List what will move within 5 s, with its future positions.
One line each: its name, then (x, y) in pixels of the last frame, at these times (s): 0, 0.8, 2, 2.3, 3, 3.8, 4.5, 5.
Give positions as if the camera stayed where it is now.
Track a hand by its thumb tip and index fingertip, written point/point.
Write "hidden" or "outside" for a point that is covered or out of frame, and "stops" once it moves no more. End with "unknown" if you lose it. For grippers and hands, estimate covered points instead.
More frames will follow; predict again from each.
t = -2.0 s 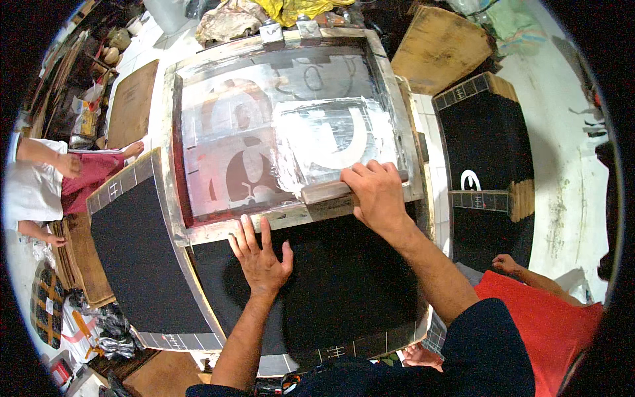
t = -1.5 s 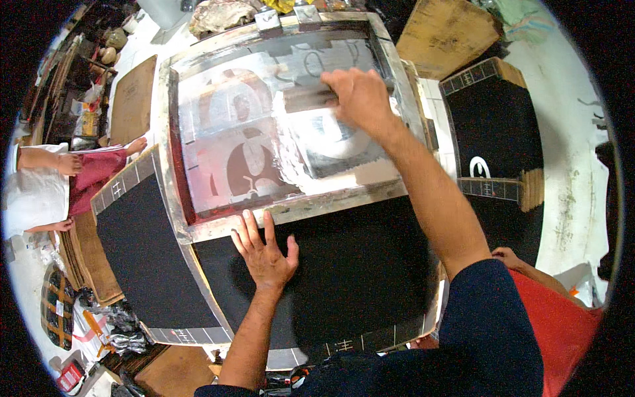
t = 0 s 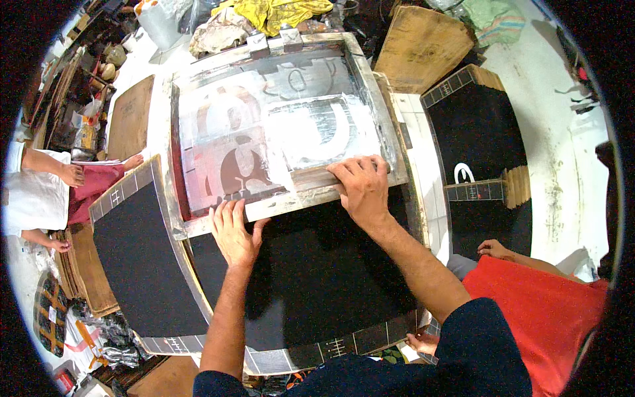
wooden squeegee: (335, 176) hidden outside outside hidden hidden (323, 162) (322, 143)
screen printing frame: (278, 129) (261, 11) (177, 39) (166, 51) (184, 22) (184, 16) (270, 134) (267, 133)
board with black fabric: (147, 260) (147, 260) (144, 264) (230, 254) (294, 231) (297, 227) (299, 243) (299, 243)
left hand: (263, 219)/(240, 198) (133, 180)/(93, 187) (207, 272)/(196, 234) (342, 277)/(336, 248) (234, 315)/(210, 314) (231, 304)/(210, 306) (227, 221)/(211, 220) (267, 224)/(235, 202)
right hand: (341, 178)/(332, 167) outside outside outside outside outside (316, 170)/(317, 155) (326, 152)/(320, 134)

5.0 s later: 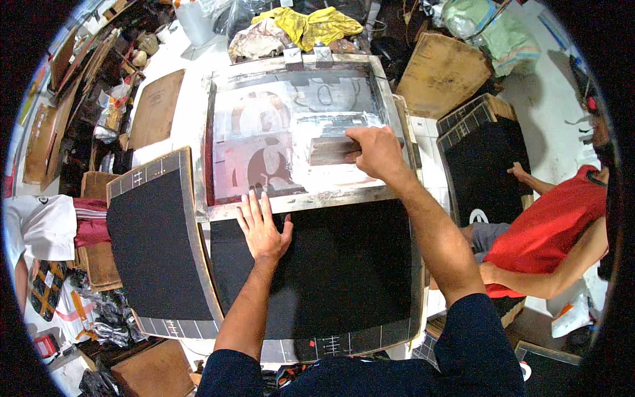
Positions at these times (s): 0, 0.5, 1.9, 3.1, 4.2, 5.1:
wooden squeegee: (349, 148) (354, 158) (351, 171) (336, 127) (350, 176) (350, 157)
right hand: (351, 157)/(348, 140) (353, 166)/(350, 152) (352, 168)/(345, 163) (340, 131)/(337, 123) (356, 177)/(350, 161) (362, 157)/(353, 146)

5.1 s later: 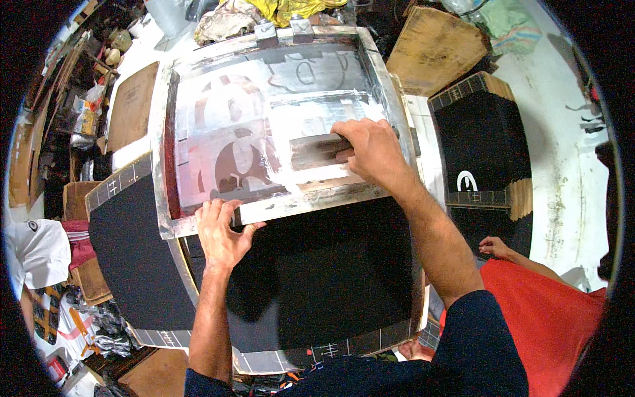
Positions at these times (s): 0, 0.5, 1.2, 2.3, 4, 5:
wooden squeegee: (335, 150) (346, 174) hidden hidden hidden (338, 148)
screen printing frame: (278, 124) (280, 127) outside outside outside (273, 122)
board with black fabric: (137, 253) (137, 253) (140, 256) (224, 253) (302, 228) (302, 241)
left hand: (260, 223)/(238, 204) (260, 224)/(238, 205) (186, 270)/(172, 261) (341, 290)/(354, 264) (238, 318)/(211, 319) (185, 221)/(175, 231)
right hand: (350, 148)/(337, 136) (348, 182)/(349, 166) unknown

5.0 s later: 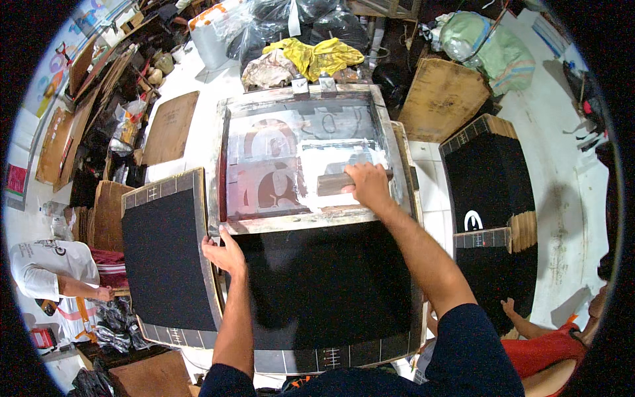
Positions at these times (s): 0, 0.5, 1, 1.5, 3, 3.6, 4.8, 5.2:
wooden squeegee: (351, 182) (342, 154) (344, 157) (349, 185) (352, 199) (357, 191) (356, 202) (371, 53)
screen printing frame: (304, 159) (301, 160) (302, 159) (303, 160) (307, 163) (303, 165) (302, 161) (269, 96)
left hand: (223, 227)/(211, 236) (226, 228)/(202, 239) (227, 228)/(202, 239) (226, 226)/(201, 238) (207, 234)/(199, 235) (211, 233)/(197, 234) (202, 226)/(187, 222) (168, 207)/(155, 195)
right hand: (343, 190)/(349, 175) (336, 163)/(339, 147) (346, 163)/(342, 154) (354, 187)/(348, 174) (360, 203)/(353, 191) (366, 198)/(357, 181) (348, 210)/(359, 191) (358, 64)/(392, 46)

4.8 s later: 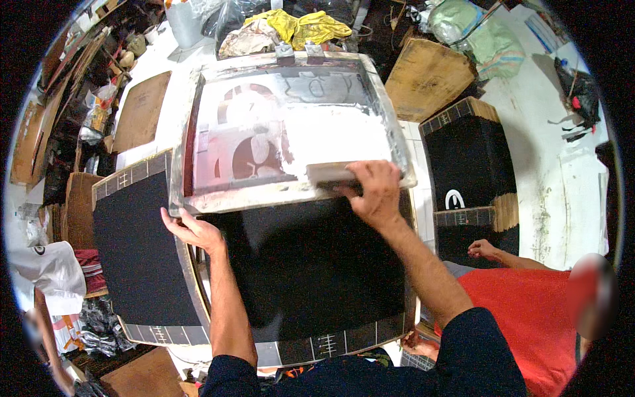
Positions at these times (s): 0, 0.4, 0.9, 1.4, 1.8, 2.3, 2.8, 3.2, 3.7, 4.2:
wooden squeegee: (349, 174) (378, 12) outside outside outside hidden hidden hidden hidden (375, 49)
screen printing frame: (288, 129) (260, 53) (267, 6) (251, 9) (251, 13) (257, 13) (257, 12) (246, 16) outside (292, 68)
board with black fabric: (144, 253) (144, 253) (150, 247) (146, 236) (256, 234) (276, 228) (297, 234) (301, 232) (303, 224) (306, 222)
left hand: (175, 209)/(158, 206) (136, 189)/(122, 177) (210, 306)/(200, 288) (217, 264)/(215, 226) (345, 287)/(340, 260) (224, 332)/(201, 334) (241, 335)/(213, 333) (244, 328)/(212, 327) (243, 320)/(212, 321) (221, 211)/(218, 191)
right hand: (340, 184)/(352, 162) (364, 20)/(400, 9) outside outside outside outside outside outside outside (340, 61)/(385, 42)

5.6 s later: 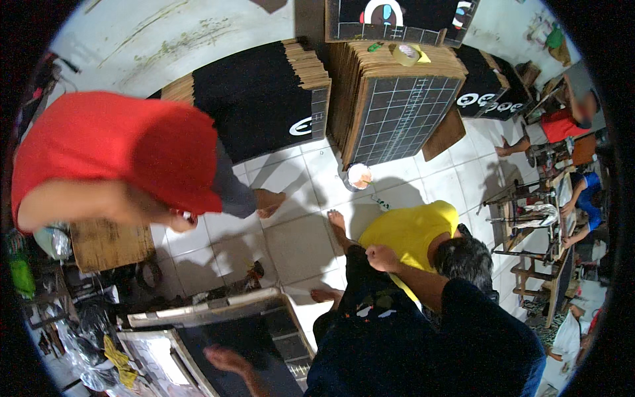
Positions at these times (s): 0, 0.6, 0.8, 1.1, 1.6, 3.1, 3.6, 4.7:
tub of peach and white ink: (359, 177) (359, 177) (356, 184) (359, 180) (354, 175) (162, 379) (121, 342) outside
green-handled spatula: hidden (367, 188) (367, 188) (368, 189) (366, 183) (145, 372) (126, 330) (134, 361)
left hand: (211, 350)/(212, 350) (331, 200)/(330, 202) (340, 191)/(337, 193) (346, 187)/(341, 187) (337, 193)/(332, 192) (193, 383)/(197, 390) (152, 352)/(154, 359) outside
right hand: (367, 256)/(369, 254) (350, 246)/(363, 233) (353, 240)/(367, 230) (357, 231)/(369, 224) (360, 218)/(373, 211) (161, 350)/(160, 342) (140, 311)/(150, 303) (140, 345)/(145, 337)

